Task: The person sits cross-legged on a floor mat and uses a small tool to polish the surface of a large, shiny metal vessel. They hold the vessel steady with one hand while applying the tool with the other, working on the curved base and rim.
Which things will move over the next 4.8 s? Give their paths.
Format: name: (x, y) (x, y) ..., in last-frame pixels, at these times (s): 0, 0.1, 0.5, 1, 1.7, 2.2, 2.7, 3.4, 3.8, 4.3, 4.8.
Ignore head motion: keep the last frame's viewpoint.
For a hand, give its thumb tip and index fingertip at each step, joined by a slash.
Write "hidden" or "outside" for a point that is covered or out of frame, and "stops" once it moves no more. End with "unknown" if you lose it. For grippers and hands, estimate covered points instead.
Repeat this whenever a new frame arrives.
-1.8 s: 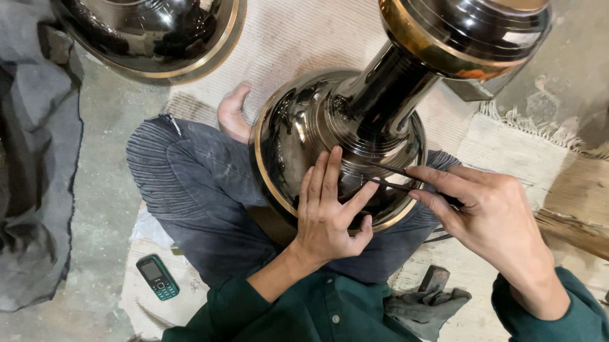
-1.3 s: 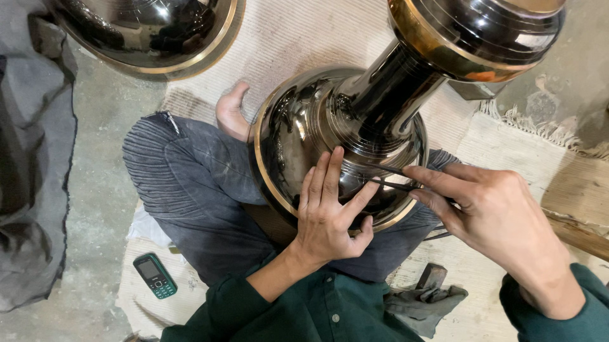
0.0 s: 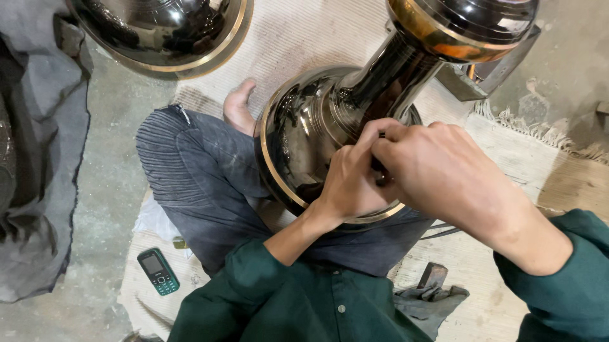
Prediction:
dark two-pronged metal divider tool: (383, 169) (382, 168) (384, 166) hidden hidden hidden (386, 164) hidden hidden hidden (437, 162)
left hand: (401, 179)/(394, 127) (396, 167)/(397, 128) (401, 165)/(387, 132) (324, 179)/(304, 128) (322, 181)/(305, 129) (323, 180)/(306, 129) (327, 189)/(331, 149) (327, 189)/(329, 146) (327, 188)/(328, 145) (330, 185)/(329, 143) (347, 192)/(340, 166)
right hand: (396, 177)/(388, 160) (405, 170)/(392, 165) (410, 168)/(392, 164) (386, 158)/(384, 158) (373, 158)/(379, 164) (396, 147)/(367, 150) (393, 169)/(383, 150) (389, 135)/(403, 146) (388, 136)/(394, 146) (382, 143)/(395, 147) (448, 179)/(437, 146)

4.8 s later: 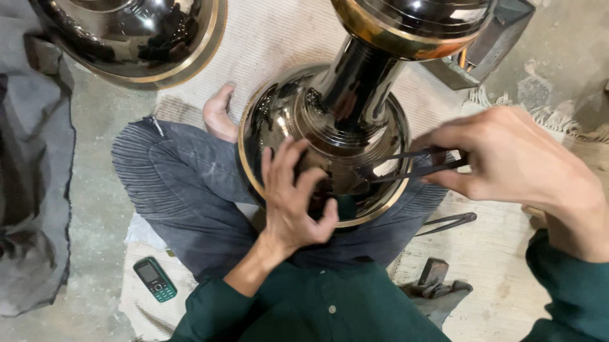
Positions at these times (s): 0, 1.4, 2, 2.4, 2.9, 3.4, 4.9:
dark two-pronged metal divider tool: (419, 162) (415, 158) (411, 159) (394, 162) (388, 164) (384, 168) (372, 144)
left hand: (330, 198)/(319, 173) (384, 201)/(385, 167) (382, 200)/(382, 169) (358, 209)/(361, 200) (340, 214)/(340, 208) (337, 210)/(338, 198) (348, 208)/(345, 180)
right hand: (431, 180)/(418, 145) (430, 171)/(418, 151) (426, 172)/(407, 148) (435, 170)/(401, 153) (397, 175)/(377, 163) (400, 188)/(372, 168) (395, 131)/(415, 133)

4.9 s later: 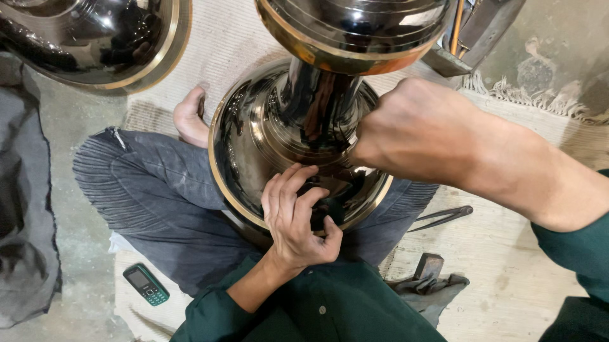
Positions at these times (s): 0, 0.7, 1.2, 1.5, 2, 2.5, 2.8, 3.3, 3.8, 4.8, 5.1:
shiny black metal vessel with gold bands: (318, 112) (320, 115) (324, 111) (320, 109) (320, 114) (328, 108) (331, 108) (331, 108) (327, 106) (322, 103) (323, 104)
dark two-pronged metal divider tool: (348, 150) (397, 181) (427, 199) (419, 216) (393, 182) (379, 179) (376, 179) (376, 179) (348, 177) (332, 180) (344, 176)
left hand: (327, 217)/(322, 189) (331, 212)/(320, 186) (390, 64)/(348, 6) (367, 90)/(361, 31) (348, 136)/(295, 79) (352, 209)/(351, 180) (353, 210)/(351, 177) (353, 209)/(350, 179) (320, 217)/(315, 215) (316, 215)/(310, 215) (314, 214)/(311, 213)
right hand: (373, 135)/(395, 137) (390, 151)/(406, 153) (414, 206)/(413, 182) (413, 221)/(413, 213) (393, 194)/(398, 170) (385, 191)/(383, 169) (384, 189)/(380, 168) (383, 191)/(379, 169) (382, 197)/(354, 176) (345, 204)/(331, 183) (373, 190)/(356, 177)

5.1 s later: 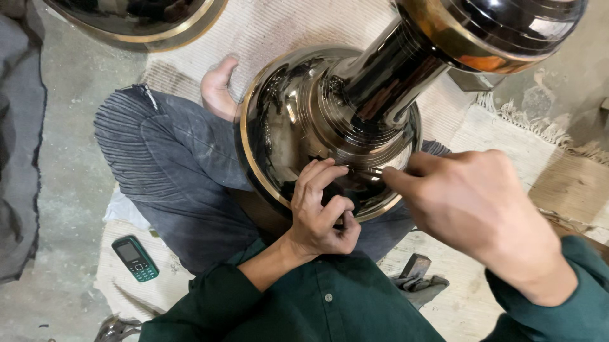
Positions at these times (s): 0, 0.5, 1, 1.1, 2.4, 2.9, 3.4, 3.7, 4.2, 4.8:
shiny black metal vessel with gold bands: (373, 99) (367, 102) (365, 101) (367, 101) (388, 103) (382, 102) (379, 101) (374, 101) stops
dark two-pronged metal divider tool: (384, 174) hidden hidden hidden (424, 186) (404, 223) (416, 190) (410, 186) (402, 183) (397, 180)
left hand: (344, 208)/(343, 207) (369, 208)/(368, 165) (371, 206)/(369, 168) (371, 206)/(370, 167) (478, 71)/outside (424, 109)/(459, 40) (369, 156)/(344, 75) (370, 176)/(323, 115) stops
right hand: (415, 191)/(396, 176) (416, 163)/(440, 171) (401, 144)/(434, 156) (401, 140)/(435, 159) (413, 185)/(415, 185) (391, 221)/(391, 222) (415, 206)/(429, 177) (406, 197)/(410, 169) (402, 197)/(400, 169) (401, 195)/(395, 171)

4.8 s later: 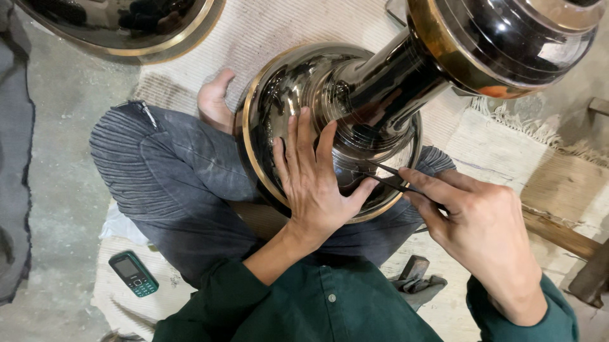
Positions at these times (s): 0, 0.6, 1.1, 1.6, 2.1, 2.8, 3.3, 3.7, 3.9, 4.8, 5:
dark two-pronged metal divider tool: (405, 184) hidden hidden hidden (393, 167) hidden hidden hidden (415, 178) (461, 161) (458, 161)
left hand: (373, 180)/(328, 121) (359, 189)/(302, 123) (357, 190)/(303, 125) (356, 190)/(301, 124) (364, 209)/(358, 165) (369, 203)/(368, 162) (369, 202)/(368, 162) (364, 205)/(367, 162) (364, 208)/(361, 165) (402, 199)/(413, 163) (404, 198)/(414, 160)
right hand: (410, 199)/(402, 175) (401, 186)/(389, 171) (389, 187)/(377, 169) (397, 189)/(376, 172) (405, 180)/(396, 165) (396, 170)/(414, 166) (398, 166)/(412, 162) (402, 167)/(419, 168) (432, 180)/(412, 164) (476, 167)/(467, 150) (470, 170)/(463, 153)

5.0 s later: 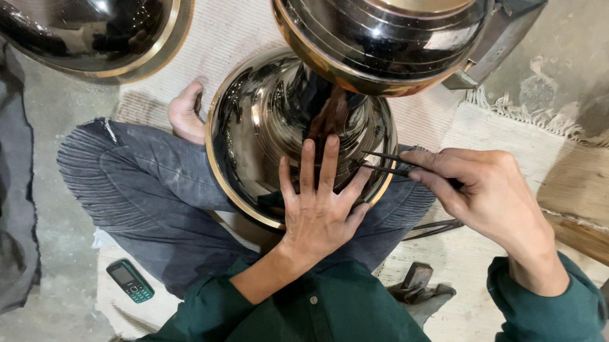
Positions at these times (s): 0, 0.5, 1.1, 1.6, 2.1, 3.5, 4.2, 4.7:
shiny black metal vessel with gold bands: (328, 108) (329, 112) (322, 111) (322, 109) (319, 108) (322, 107) (320, 107) (316, 108)
dark two-pronged metal divider tool: (407, 167) (404, 167) (375, 168) (365, 175) (374, 174) (338, 189) (339, 186) hidden
left hand: (367, 206)/(369, 167) (368, 205)/(370, 170) (338, 214)/(321, 222) (315, 210)/(300, 215) (317, 209)/(310, 206) (324, 207)/(325, 185) (307, 207)/(293, 204) (315, 211)/(311, 177)
right hand: (419, 176)/(412, 158) (412, 179)/(402, 158) (414, 179)/(376, 154) (377, 185)/(352, 168) (391, 190)/(379, 163) (354, 205)/(338, 181) (363, 202)/(327, 186) (347, 176)/(363, 182)

